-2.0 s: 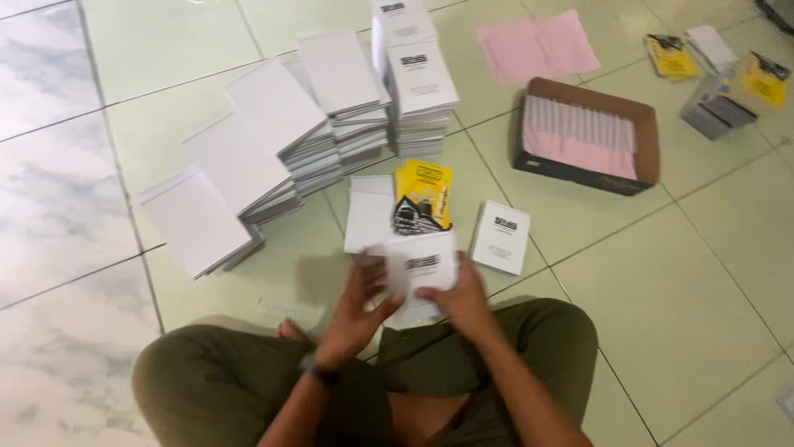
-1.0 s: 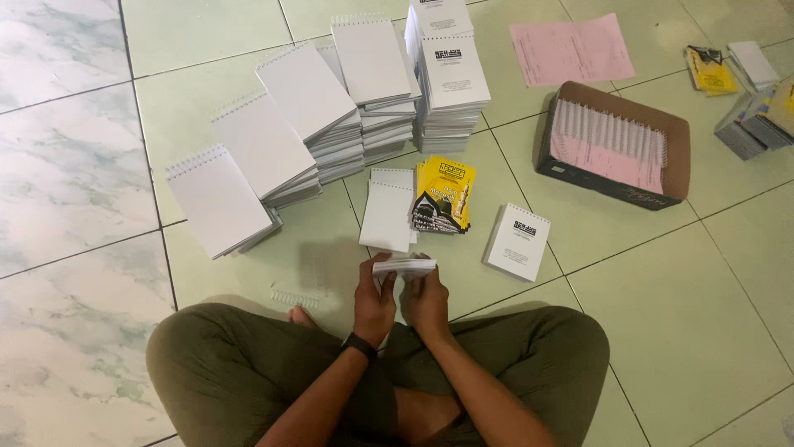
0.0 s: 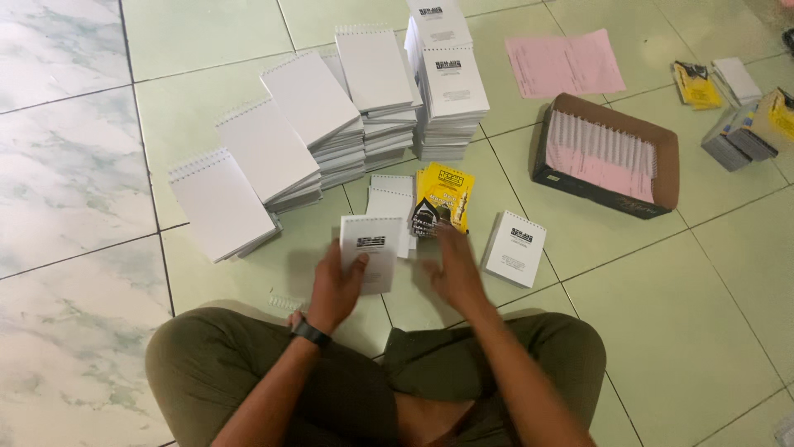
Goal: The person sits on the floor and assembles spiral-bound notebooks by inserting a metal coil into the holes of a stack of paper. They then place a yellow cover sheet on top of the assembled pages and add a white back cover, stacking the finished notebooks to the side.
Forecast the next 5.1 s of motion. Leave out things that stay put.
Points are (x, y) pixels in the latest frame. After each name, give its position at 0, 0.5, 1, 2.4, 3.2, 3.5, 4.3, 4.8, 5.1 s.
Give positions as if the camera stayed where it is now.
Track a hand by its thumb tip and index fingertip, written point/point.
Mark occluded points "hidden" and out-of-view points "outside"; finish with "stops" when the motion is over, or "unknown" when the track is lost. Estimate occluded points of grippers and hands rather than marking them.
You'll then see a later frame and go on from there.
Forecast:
stack of white punched notebook pages: (370, 253) (358, 260) (360, 262) (359, 268) (313, 261) (313, 261) (345, 268) (409, 273) (407, 277)
yellow printed cover sheet: (443, 200) (441, 203) (446, 204) (394, 220) (319, 257) (320, 257) hidden hidden hidden
plain white back cover: (388, 211) (388, 211) (388, 211) (388, 211) (388, 211) (378, 215) (348, 266) (410, 277) (407, 281)
left hand: (368, 257)/(363, 249) (352, 256)/(350, 246) (353, 259)/(352, 250) (356, 262)/(355, 249) (313, 248)/(287, 246) (313, 252)/(287, 248) (336, 255)/(327, 238) (393, 279)/(382, 259) (391, 281)/(385, 266)
right hand: (420, 265)/(430, 233) (455, 235)/(449, 233) (458, 235)/(453, 229) (417, 238)/(410, 231) (382, 246)/(379, 237) (376, 247)/(380, 249) (357, 280)/(391, 245) (416, 289)/(429, 268) (414, 291)/(418, 274)

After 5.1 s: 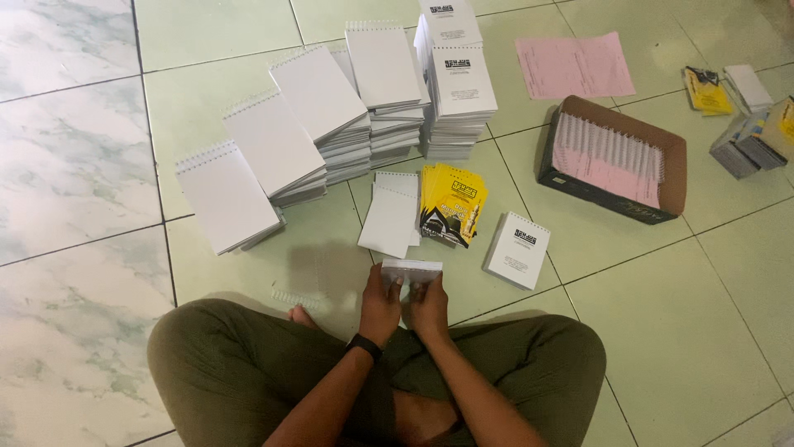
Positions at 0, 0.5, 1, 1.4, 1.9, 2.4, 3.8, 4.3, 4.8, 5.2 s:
stack of white punched notebook pages: (412, 273) (416, 276) (257, 279) (314, 330) (364, 362) (386, 386) (394, 400) (393, 405) (392, 413) (389, 413)
plain white back cover: (412, 277) (416, 278) (255, 279) (308, 331) (358, 364) (381, 389) (391, 407) (390, 413) (388, 422) (385, 423)
white metal binding coil: hidden hidden hidden (375, 272) (370, 302) (410, 333) (413, 349) (421, 356) (419, 369) (412, 373)
left hand: (396, 277)/(390, 262) (396, 276)/(389, 259) (247, 289)/(237, 282) (304, 331)/(300, 312) (360, 365)/(350, 360) (368, 404)/(377, 348) (369, 425)/(371, 385) (387, 417)/(384, 372) (376, 415)/(374, 386) (377, 418)/(358, 406)
right hand: (418, 287)/(423, 271) (420, 286)/(422, 282) (312, 279)/(326, 270) (379, 278)/(374, 259) (383, 317)/(377, 289) (400, 347)/(403, 330) (385, 360)/(390, 354) (389, 364)/(399, 356) (384, 380)/(379, 356) (389, 381)/(390, 375)

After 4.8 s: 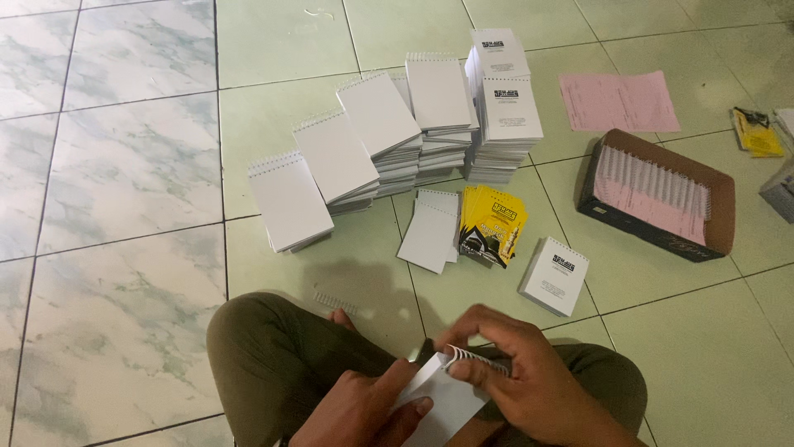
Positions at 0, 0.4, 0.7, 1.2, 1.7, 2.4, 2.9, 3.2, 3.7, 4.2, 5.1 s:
stack of white punched notebook pages: (447, 402) (443, 404) (441, 406) (437, 401) (432, 397) (441, 390) (436, 382) (433, 376) (430, 379) (436, 386) (440, 389)
plain white back cover: (449, 405) (445, 407) (444, 408) (440, 404) (434, 399) (441, 393) (436, 383) (433, 378) (430, 380) (436, 388) (440, 392)
white metal binding coil: (478, 361) (470, 365) (465, 367) (458, 366) (451, 363) (464, 358) (457, 348) (453, 341) (451, 343) (458, 352) (463, 365)
left hand: (429, 404)/(427, 379) (427, 410)/(409, 398) (424, 412)/(409, 393) (420, 409)/(411, 381) (416, 403)/(406, 376) (418, 395)/(411, 368) (409, 388)/(408, 358) (406, 383)/(402, 354) (404, 383)/(405, 350) (411, 391)/(408, 363) (417, 395)/(416, 355)
right hand: (445, 367)/(439, 347) (448, 371)/(448, 366) (452, 379)/(445, 362) (451, 382)/(457, 367) (452, 375)/(457, 368) (461, 378)/(488, 368) (470, 364)/(487, 366) (462, 364)/(480, 357) (463, 376)/(486, 365) (467, 373)/(490, 369) (451, 387)/(466, 361)

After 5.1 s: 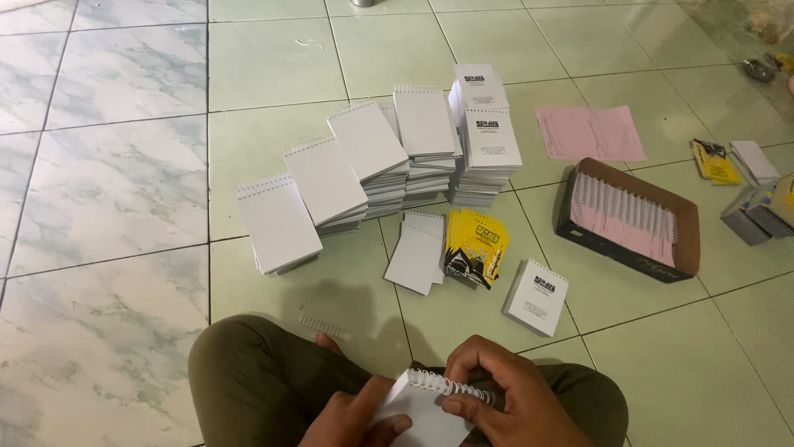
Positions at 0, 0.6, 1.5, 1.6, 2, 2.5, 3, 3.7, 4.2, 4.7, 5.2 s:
stack of white punched notebook pages: (428, 412) (432, 408) (455, 413) (453, 410) (447, 403) (437, 406) (432, 404) (410, 407) (352, 373) (268, 216) (271, 212)
plain white back cover: (428, 415) (432, 410) (455, 415) (453, 413) (447, 406) (437, 408) (432, 407) (410, 410) (352, 373) (268, 214) (271, 210)
white metal binding coil: (450, 386) (452, 383) (479, 392) (477, 386) (472, 379) (465, 387) (457, 383) (429, 372) (325, 264) (247, 184) (248, 173)
left hand: (406, 419)/(404, 378) (417, 424)/(416, 377) (447, 429)/(428, 418) (454, 432)/(434, 410) (445, 421)/(427, 403) (429, 429)/(431, 392) (415, 423)/(392, 409) (399, 422)/(388, 399) (340, 362)/(313, 328) (280, 225)/(221, 219) (311, 262)/(298, 249)
right hand: (439, 409)/(453, 382) (444, 394)/(438, 359) (466, 400)/(470, 392) (470, 398)/(467, 390) (459, 396)/(461, 388) (453, 412)/(455, 404) (449, 414)/(457, 397) (407, 375)/(426, 376) (408, 346)/(417, 309) (438, 370)/(439, 358) (543, 314)/(560, 298)

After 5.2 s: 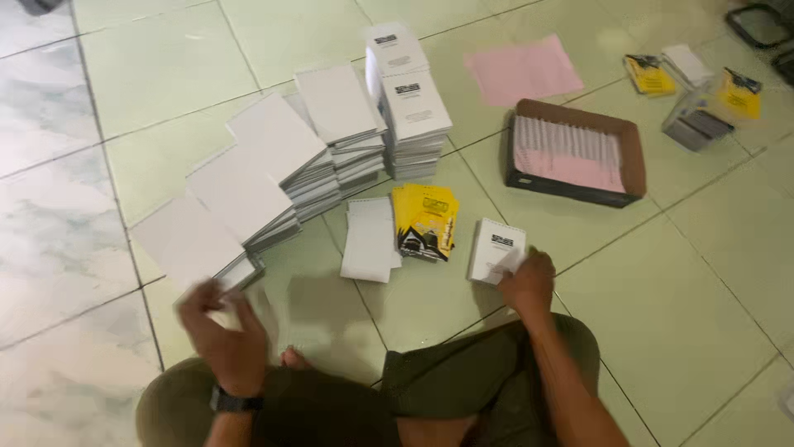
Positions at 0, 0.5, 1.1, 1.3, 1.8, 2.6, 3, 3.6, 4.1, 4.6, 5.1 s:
left hand: (232, 294)/(211, 284) (311, 303)/(295, 278) (468, 315)/(468, 295) (475, 289)/(467, 267) (472, 280)/(470, 263) stops
right hand: (503, 274)/(517, 253) (508, 277)/(495, 251) (508, 259)/(502, 243) (508, 258)/(500, 243) (509, 256)/(500, 240) (506, 259)/(496, 242) (508, 259)/(499, 243) (506, 257)/(499, 243) (507, 259)/(501, 249) stops

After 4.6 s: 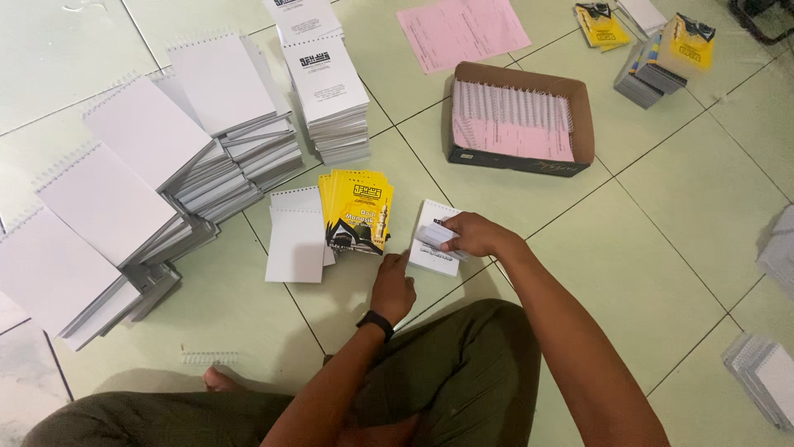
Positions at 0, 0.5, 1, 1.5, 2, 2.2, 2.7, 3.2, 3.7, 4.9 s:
stack of white punched notebook pages: (437, 233) (436, 234) (437, 235) (437, 233) (452, 213) (484, 223) (343, 315) (308, 302) (304, 291) (236, 317)
yellow printed cover sheet: (361, 214) (361, 214) (361, 214) (361, 214) (361, 214) (361, 214) (361, 214) (361, 214) (361, 214) (335, 211)
left hand: (408, 277)/(408, 251) (408, 277)/(409, 251) (408, 278)/(409, 252) (409, 276)/(408, 249) (422, 276)/(418, 252) (427, 274)/(420, 252) (328, 318)/(322, 284) (293, 316)/(285, 295) (287, 313)/(282, 290) (226, 314)/(232, 294)
right hand: (443, 248)/(439, 237) (442, 248)/(440, 239) (441, 246)/(440, 238) (443, 248)/(443, 240) (466, 248)/(459, 228) (491, 254)/(499, 244) (364, 337)/(394, 288) (330, 316)/(328, 299) (323, 317)/(325, 303) (336, 234)/(340, 238)

